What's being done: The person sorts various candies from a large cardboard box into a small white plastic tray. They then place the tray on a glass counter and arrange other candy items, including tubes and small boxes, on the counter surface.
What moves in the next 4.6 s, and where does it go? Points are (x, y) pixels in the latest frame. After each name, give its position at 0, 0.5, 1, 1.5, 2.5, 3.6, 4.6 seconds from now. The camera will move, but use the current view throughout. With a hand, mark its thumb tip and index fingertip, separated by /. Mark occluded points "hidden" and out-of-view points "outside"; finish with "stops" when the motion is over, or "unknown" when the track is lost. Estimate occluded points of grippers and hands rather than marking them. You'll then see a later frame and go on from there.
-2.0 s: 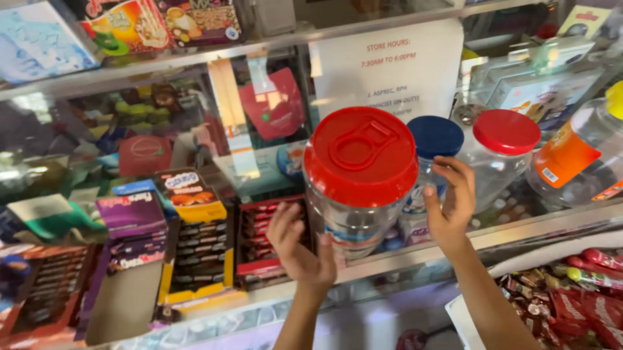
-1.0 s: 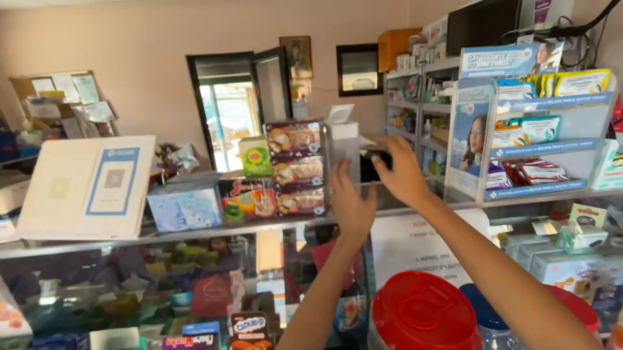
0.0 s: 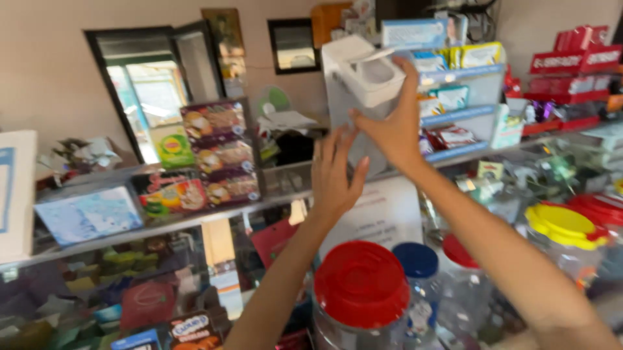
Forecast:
white plastic flip-lid container: (364, 97) (573, 235) outside outside outside outside outside
left hand: (367, 160)/(353, 128) (559, 149)/(557, 153) outside/(601, 349) outside outside outside outside
right hand: (354, 111)/(402, 60) (542, 273)/(615, 227) outside outside outside outside outside

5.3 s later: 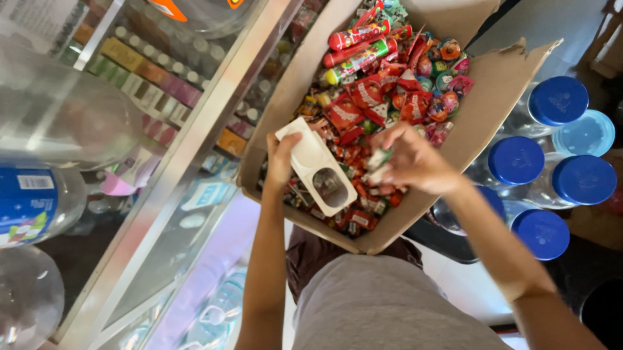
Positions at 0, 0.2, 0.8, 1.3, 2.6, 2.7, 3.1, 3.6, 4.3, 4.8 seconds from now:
green and silver wrapped candies: (378, 162) (346, 182) hidden hidden hidden hidden hidden hidden hidden hidden
green and silver wrapped candies: hidden hidden hidden hidden (362, 173) (345, 179) (328, 183) hidden hidden hidden
right hand: (383, 177)/(384, 145) (343, 196)/(343, 176) (366, 170)/(368, 159) (411, 165)/(395, 147) (361, 185)/(351, 167) (348, 193)/(332, 167) (331, 196)/(324, 175) (409, 143)/(407, 134) (400, 165)/(406, 149) (405, 160)/(403, 158)

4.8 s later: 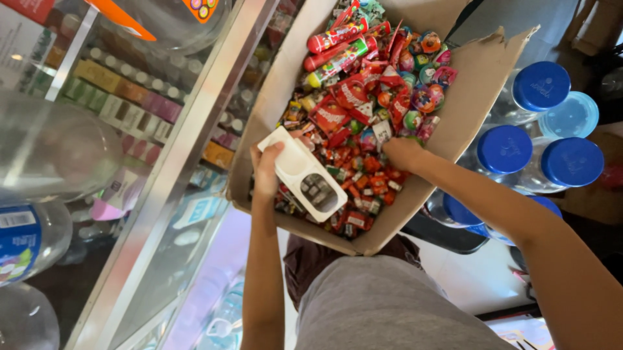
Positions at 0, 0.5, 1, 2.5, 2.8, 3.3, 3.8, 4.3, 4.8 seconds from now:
green and silver wrapped candies: hidden (400, 136) (325, 191) hidden hidden hidden hidden hidden hidden
green and silver wrapped candies: hidden hidden hidden hidden hidden hidden (361, 161) (314, 186) hidden
right hand: (394, 157)/(392, 155) (405, 144)/(398, 139) (328, 204)/(312, 191) (369, 145)/(371, 145) (349, 172)/(345, 163) (343, 172)/(342, 166) (362, 155)/(352, 161) (319, 193)/(302, 179) (366, 187)/(346, 173)

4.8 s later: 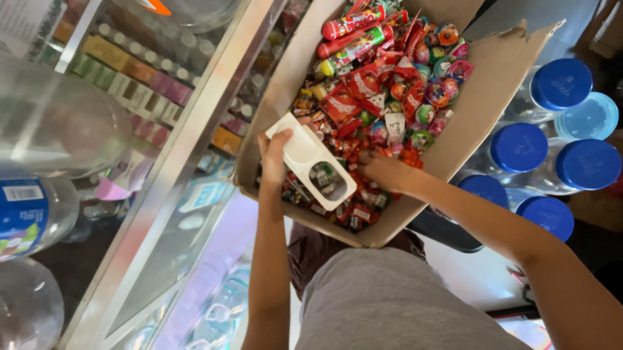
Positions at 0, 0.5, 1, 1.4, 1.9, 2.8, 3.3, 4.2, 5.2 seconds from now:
green and silver wrapped candies: hidden hidden hidden (375, 144) (331, 179) hidden hidden hidden hidden
right hand: (373, 183)/(354, 168) (376, 168)/(360, 155) (368, 197)/(361, 192) (372, 160)/(361, 142) (336, 193)/(315, 166) (358, 169)/(351, 167) (375, 196)/(375, 195) (393, 151)/(376, 140) (367, 158)/(358, 151)

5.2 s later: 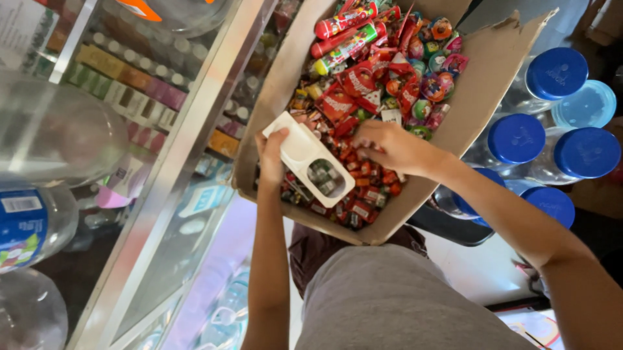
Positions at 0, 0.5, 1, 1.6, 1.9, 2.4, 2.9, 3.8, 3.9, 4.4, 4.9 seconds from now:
green and silver wrapped candies: hidden hidden hidden (379, 169) (381, 161) (386, 144) (337, 154) hidden hidden hidden hidden
right hand: (361, 153)/(352, 146) (378, 188)/(382, 189) (381, 193)/(370, 192) (389, 177)/(366, 172) (400, 176)/(406, 164) (386, 156)/(385, 152) (319, 172)/(326, 164) (352, 129)/(347, 108) (368, 132)/(361, 120) (377, 157)/(367, 144) (335, 181)/(335, 162)

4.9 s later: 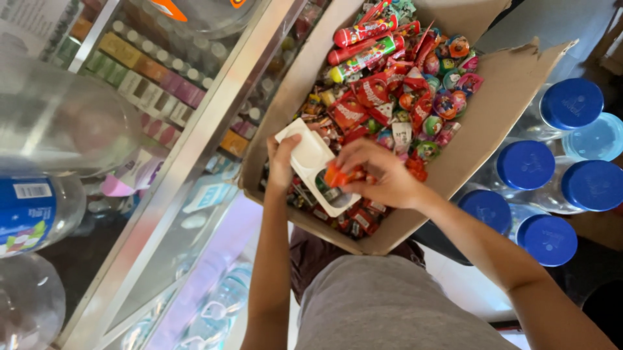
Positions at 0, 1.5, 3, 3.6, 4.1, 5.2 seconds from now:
orange wrapped candies: (339, 175) (328, 184) (329, 181) (327, 183) (326, 183) hidden
orange wrapped candies: hidden hidden hidden hidden (372, 131) (330, 175)
right hand: (346, 188)/(347, 169) (358, 168)/(351, 151) (378, 150)/(367, 141) (375, 156)/(356, 146) (370, 130)/(365, 120) (363, 159)/(353, 148)

